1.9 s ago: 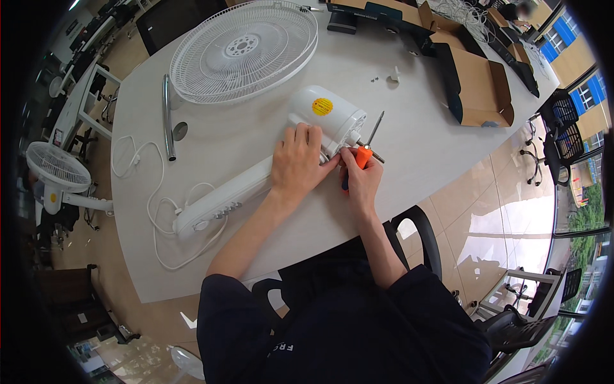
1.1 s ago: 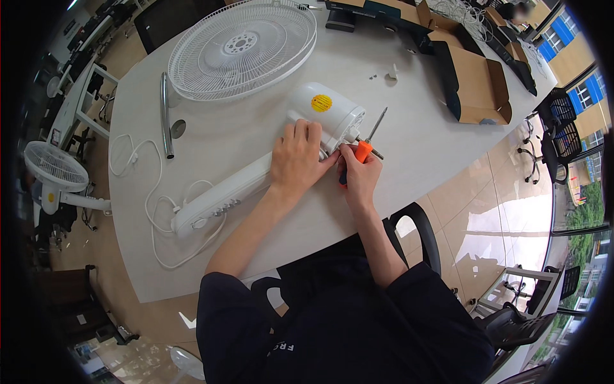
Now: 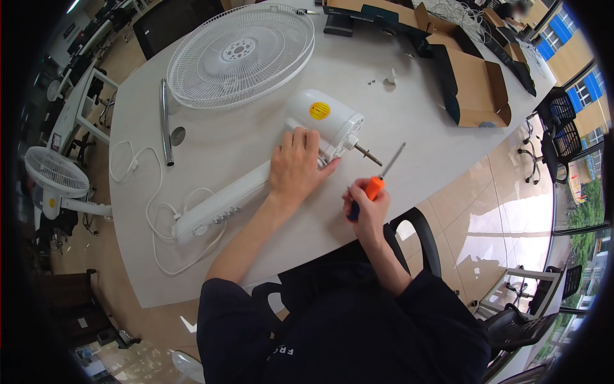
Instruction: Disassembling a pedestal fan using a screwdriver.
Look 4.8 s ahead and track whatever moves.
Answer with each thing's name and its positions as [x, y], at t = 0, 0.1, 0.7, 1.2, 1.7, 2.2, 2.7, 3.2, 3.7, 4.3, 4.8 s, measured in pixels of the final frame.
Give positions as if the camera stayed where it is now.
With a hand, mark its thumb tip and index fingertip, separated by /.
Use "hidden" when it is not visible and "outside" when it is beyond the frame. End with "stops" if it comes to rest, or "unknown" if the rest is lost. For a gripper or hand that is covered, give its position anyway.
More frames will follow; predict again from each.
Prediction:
white fan body with motor and control column: [272, 170] [272, 170] [272, 170] [275, 169] [273, 170] [261, 160] [260, 157] [260, 158] [265, 163] stops
orange and blue screwdriver: [375, 186] [400, 198] [385, 76] [402, 92] [383, 195] [381, 187] [375, 167] [378, 169] [386, 165] [381, 170] [386, 161]
white slotted motor cover: [349, 135] [349, 135] [349, 135] [349, 135] [349, 136] [339, 121] [337, 121] [339, 123] [343, 128] stops
left hand: [332, 160]/[311, 143] [334, 160]/[313, 142] [330, 165]/[308, 143] [322, 173]/[308, 139] [295, 157]/[300, 129] [292, 151]/[289, 121] [291, 148]/[287, 123] [292, 153]/[291, 122] [297, 158]/[293, 126] stops
right hand: [357, 185]/[355, 185] [380, 191]/[379, 189] [376, 83]/[378, 86] [392, 100]/[390, 96] [389, 208]/[389, 189] [387, 202]/[384, 185] [380, 179]/[380, 164] [384, 183]/[384, 164] [401, 174]/[407, 161] [397, 191]/[404, 178] [406, 171]/[411, 160]

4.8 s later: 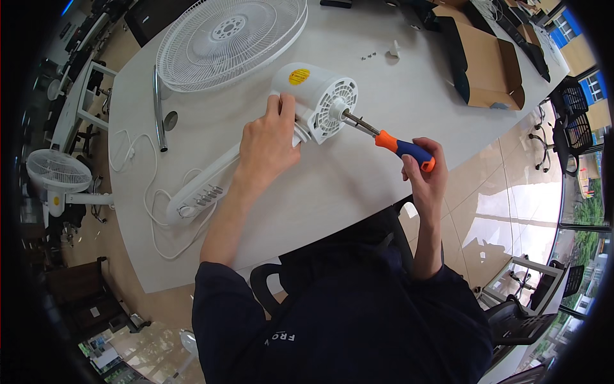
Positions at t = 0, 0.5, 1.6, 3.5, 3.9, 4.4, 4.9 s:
right hand: [406, 152]/[413, 140] [398, 170]/[409, 156] [417, 152]/[421, 138] [411, 152]/[418, 138] [408, 148]/[425, 134] [409, 159]/[424, 131] [419, 152]/[426, 134]

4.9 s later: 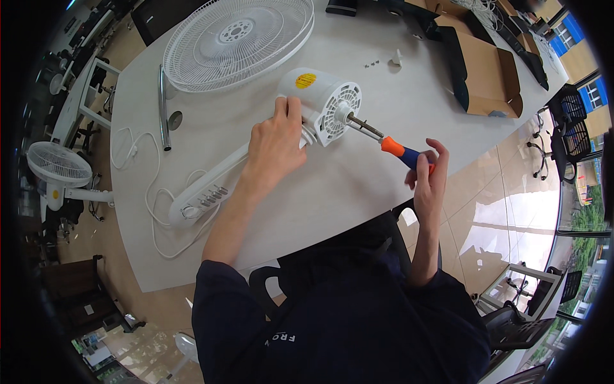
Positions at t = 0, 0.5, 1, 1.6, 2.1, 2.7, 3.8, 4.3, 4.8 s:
white fan body with motor and control column: [264, 143] [263, 143] [263, 142] [263, 143] [263, 142] [263, 143] [261, 142] [265, 150] [261, 156]
orange and blue screwdriver: [390, 146] [387, 153] [391, 147] [388, 153] [393, 146] [391, 149] [395, 156] [412, 114] [399, 98]
white slotted motor cover: [340, 111] [340, 112] [341, 112] [340, 112] [341, 112] [341, 113] [339, 111] [339, 123] [331, 133]
small metal screw: hidden hidden hidden hidden hidden hidden hidden [381, 86] [372, 71]
right hand: [420, 158]/[426, 141] [412, 162]/[424, 141] [411, 153]/[423, 144] [416, 156]/[422, 146] [421, 159]/[417, 146] [409, 168]/[418, 150] [413, 170]/[410, 158] [426, 127]/[423, 121] [412, 108]/[411, 102]

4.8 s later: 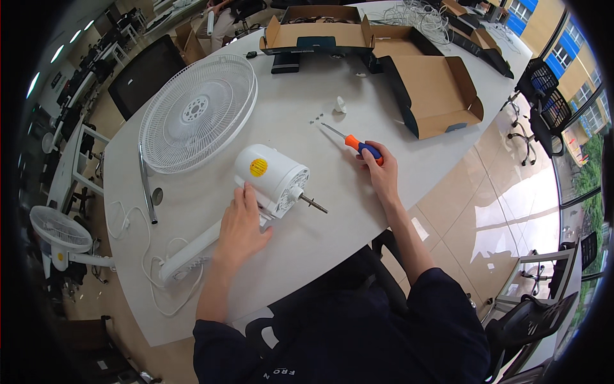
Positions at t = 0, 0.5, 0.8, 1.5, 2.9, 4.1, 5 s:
orange and blue screwdriver: [352, 142] [353, 141] [355, 141] [351, 147] [336, 152] stops
white slotted motor cover: [292, 191] [290, 191] [290, 191] [290, 191] [306, 184] [317, 197] [274, 101]
left hand: [259, 221]/[246, 185] [324, 128]/[328, 123] [315, 122]/[321, 122] [308, 135]/[307, 127] [286, 201]/[272, 158] [296, 204]/[267, 156] [298, 195]/[257, 153]
right hand: [366, 149]/[366, 143] [366, 150]/[366, 142] [368, 149]/[368, 142] [361, 161]/[365, 155] [293, 197]/[314, 161] [313, 205]/[340, 167] [283, 102]/[306, 73]

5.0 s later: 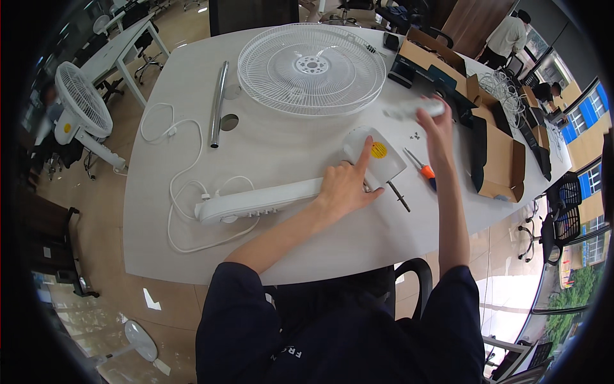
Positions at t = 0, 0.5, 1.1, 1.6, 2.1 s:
white fan body with motor and control column: [321, 188] [321, 188] [312, 191] [272, 201] [224, 210]
white slotted motor cover: [418, 108] [364, 83] stops
left hand: [378, 191]/[363, 138] [382, 196]/[369, 140] [323, 204]/[328, 171] [283, 216]/[286, 188] [219, 215]/[184, 189]
right hand: [415, 112]/[431, 98] [361, 88]/[389, 77] [390, 162]/[382, 153] [356, 185]/[364, 163] [280, 230]/[295, 196]

